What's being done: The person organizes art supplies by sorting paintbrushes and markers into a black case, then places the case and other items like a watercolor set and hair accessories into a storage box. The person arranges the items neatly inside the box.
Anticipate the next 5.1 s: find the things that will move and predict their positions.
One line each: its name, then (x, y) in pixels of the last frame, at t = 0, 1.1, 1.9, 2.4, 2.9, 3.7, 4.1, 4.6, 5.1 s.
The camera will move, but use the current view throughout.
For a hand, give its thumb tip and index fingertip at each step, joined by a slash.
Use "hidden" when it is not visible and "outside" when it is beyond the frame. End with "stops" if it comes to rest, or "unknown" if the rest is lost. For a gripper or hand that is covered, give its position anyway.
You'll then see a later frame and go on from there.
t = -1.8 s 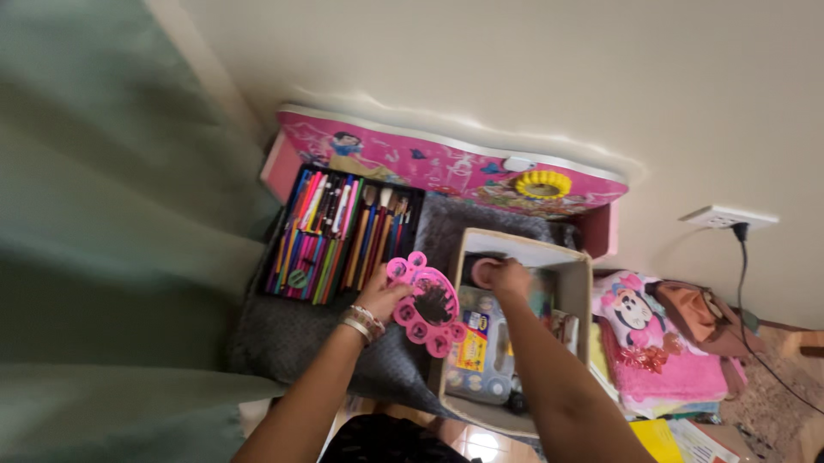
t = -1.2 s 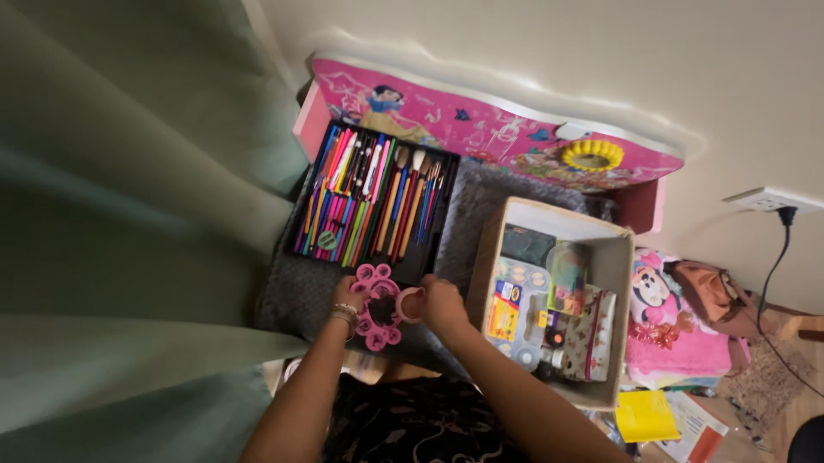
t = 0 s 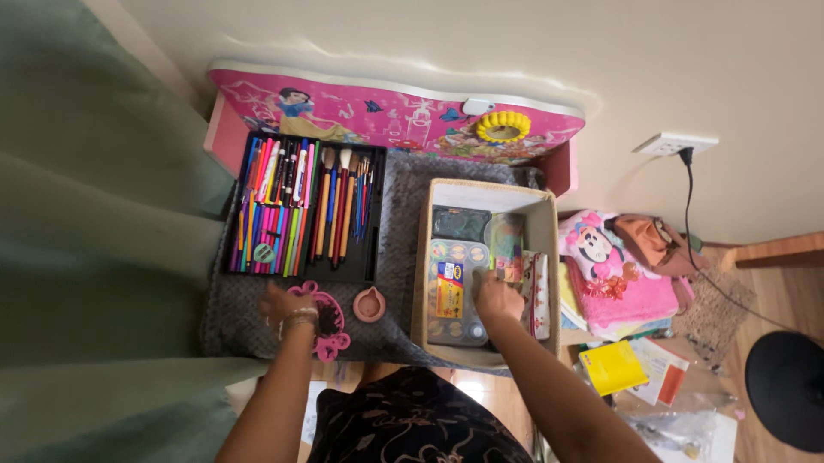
pink flower-shaped plastic frame: (323, 320) (323, 341) stops
clear plastic paint set case: (457, 292) (486, 248) (392, 244) (402, 246) (394, 246) (388, 244) (381, 243) (380, 248) (317, 244)
green colorful flat packet: (506, 248) (506, 248) (506, 248) (506, 248) (506, 248) (506, 248) (506, 248) (506, 237) (480, 251)
small paint jars: (503, 330) (503, 330) (503, 330) (503, 332) (504, 325) (489, 328) (461, 315) (448, 324) (448, 324)
left hand: (306, 293)/(270, 284) (432, 237)/(415, 223) (371, 242)/(370, 231) (382, 244)/(378, 230) (376, 243)/(370, 227) (369, 241)/(369, 234) (363, 241)/(359, 229) (358, 245)/(358, 235) (292, 244)/(300, 235)
right hand: (486, 285)/(493, 280) (514, 246)/(518, 245) (493, 305)/(498, 291) (484, 290)/(494, 276) (492, 298)/(501, 276) (477, 330)/(477, 289) (437, 329)/(435, 299) (492, 283)/(495, 235) (493, 290)/(485, 250)

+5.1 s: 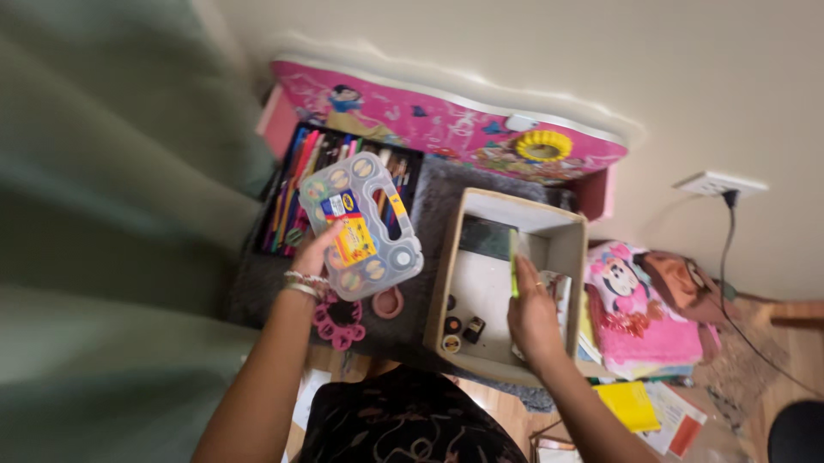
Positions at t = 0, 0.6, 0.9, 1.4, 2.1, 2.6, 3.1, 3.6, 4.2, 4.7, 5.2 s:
clear plastic paint set case: (360, 225) (300, 270) (330, 255) (374, 253) (305, 265) (288, 286) (351, 236) (358, 228) (356, 229) (352, 223) (352, 223)
green colorful flat packet: (514, 264) (419, 266) (419, 272) (420, 287) stops
dark rectangular case: (487, 238) (487, 238) (487, 238) (487, 238) (504, 243) (501, 237) (510, 238) (512, 235) (430, 202) (352, 235) (358, 233)
white patterned zipper pouch: (556, 302) (556, 302) (556, 302) (556, 302) (556, 302) (556, 302) (556, 302) (556, 302) (556, 302) (556, 302) (559, 329)
left hand: (338, 221)/(346, 215) (279, 267)/(294, 263) (309, 251)/(321, 246) (353, 245)/(356, 232) (285, 261)/(286, 254) (269, 295)/(288, 294) (339, 239)/(334, 237) (349, 230)/(337, 232) (343, 245)/(332, 249) (333, 248)/(315, 232) (503, 262)/(519, 246)
right hand: (522, 303)/(521, 262) (402, 302)/(402, 264) (391, 309)/(403, 274) (522, 251)/(541, 260) (514, 251)/(524, 256) (513, 236)/(523, 243) (522, 238)/(530, 241) (531, 237)/(534, 236) (463, 212)/(469, 209) (380, 239)/(391, 234) (552, 278)/(553, 260)

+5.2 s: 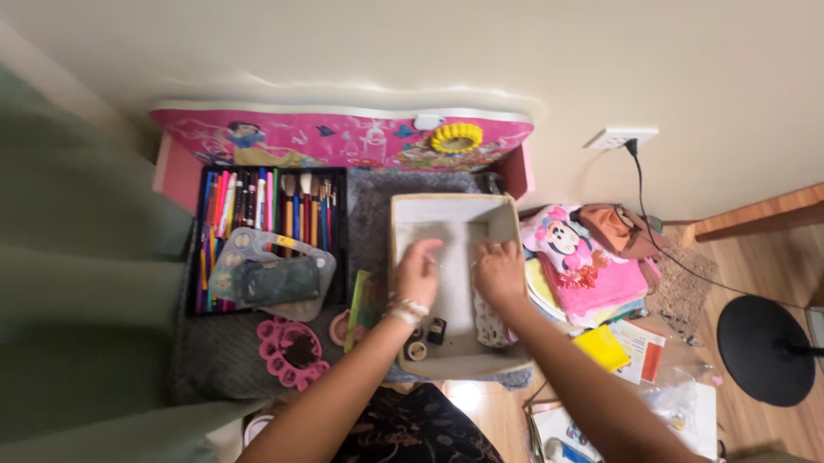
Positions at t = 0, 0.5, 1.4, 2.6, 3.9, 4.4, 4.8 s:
white patterned zipper pouch: (493, 315) (491, 279) (242, 348) (234, 342) stops
beige storage box: (457, 283) (457, 283) (457, 283) (457, 283) (457, 283) (461, 275) (503, 293)
small paint jars: (424, 340) (424, 340) (422, 303) (312, 323) (294, 338) (323, 332) (323, 332)
left hand: (427, 264)/(437, 245) (458, 270)/(428, 239) (220, 352)/(219, 358) (293, 363)/(284, 327) (279, 349)/(279, 320) (308, 325)/(314, 299) (402, 303)/(403, 282)
right hand: (476, 265)/(472, 248) (490, 254)/(483, 229) (413, 330)/(404, 302) (294, 336)/(322, 311) (325, 332)/(330, 320) (373, 319)/(393, 289) (473, 358)/(481, 357)

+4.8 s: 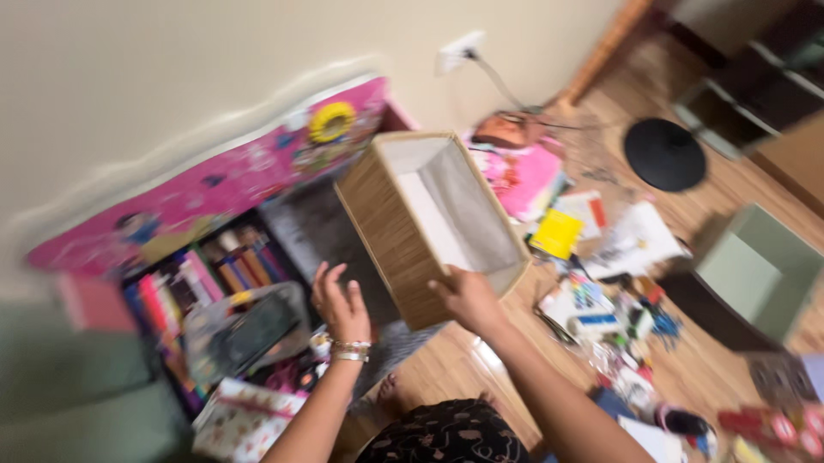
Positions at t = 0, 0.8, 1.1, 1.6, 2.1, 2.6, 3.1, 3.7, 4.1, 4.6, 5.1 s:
beige storage box: (431, 225) (684, 330) (692, 319) (597, 250) (416, 222) (349, 252) (370, 248) (379, 220) (377, 210) (377, 204) (374, 200)
gray textured cloth: (328, 264) (328, 264) (328, 264) (328, 264) (328, 264) (328, 264) (453, 241) (397, 322) stops
left hand: (353, 283)/(341, 266) (700, 323)/(682, 276) (709, 330)/(691, 281) (563, 227)/(544, 213) (367, 244)/(347, 245) (283, 288)/(282, 282) (308, 280)/(290, 266) (325, 248)/(315, 239) (324, 241)/(318, 233) (331, 230)/(313, 235) (216, 373)/(209, 364)
right hand: (434, 285)/(441, 280) (753, 429)/(710, 391) (758, 409)/(714, 377) (637, 283)/(627, 280) (389, 304)/(402, 299) (440, 176)/(437, 176) (421, 191)/(410, 182) (427, 196)/(423, 175) (429, 182)/(420, 162) (426, 177)/(422, 157) (333, 296)/(322, 296)

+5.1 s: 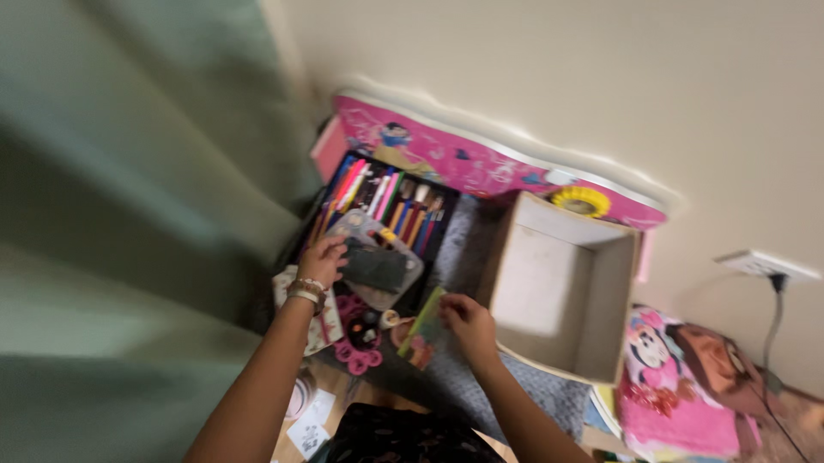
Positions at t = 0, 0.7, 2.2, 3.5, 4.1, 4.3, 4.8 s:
clear plastic paint set case: (373, 257) (373, 257) (366, 251) (581, 255) (584, 249) (582, 250) (570, 238)
dark rectangular case: (375, 266) (342, 261) (512, 328) (542, 311) (534, 295) (532, 290) (538, 274)
left hand: (339, 249)/(343, 240) (321, 277)/(320, 269) (376, 226)/(385, 223) (572, 255)/(582, 239) (577, 234)/(583, 232) (570, 235)/(572, 234) (510, 225)/(526, 220)
right hand: (449, 308)/(444, 297) (353, 277)/(368, 240) (493, 360)/(543, 323) (543, 344)/(571, 304) (542, 326)/(559, 285) (544, 321)/(556, 278) (559, 292)/(556, 270)

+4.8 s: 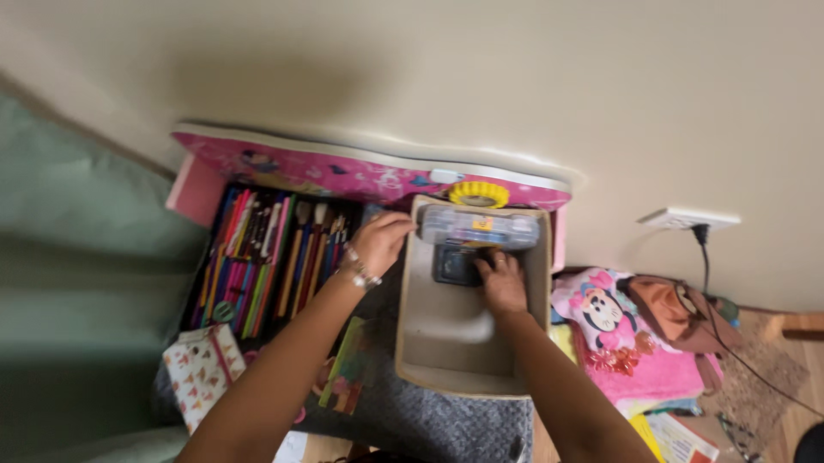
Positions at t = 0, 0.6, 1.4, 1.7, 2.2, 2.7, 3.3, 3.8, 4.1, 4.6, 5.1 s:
small paint jars: (267, 388) (267, 388) (268, 385) (292, 366) (302, 340) (475, 301) (470, 302) (473, 298) (477, 265) (477, 251) (474, 252)
left hand: (400, 235)/(413, 226) (239, 356)/(244, 342) (269, 414)/(271, 373) (287, 389)/(289, 364) (296, 350)/(281, 328) (477, 312)/(460, 293) (462, 320)/(455, 289) (462, 312)/(461, 291) (469, 274)/(463, 255) (467, 263)/(445, 241) (467, 264)/(459, 261)
right hand: (484, 280)/(475, 258) (347, 343)/(348, 331) (293, 366)/(286, 344) (300, 372)/(304, 352) (325, 348)/(338, 320) (482, 310)/(492, 295) (484, 314)/(487, 288) (475, 310)/(478, 289) (483, 280)/(492, 259) (490, 269)/(509, 246) (493, 269)/(512, 260)

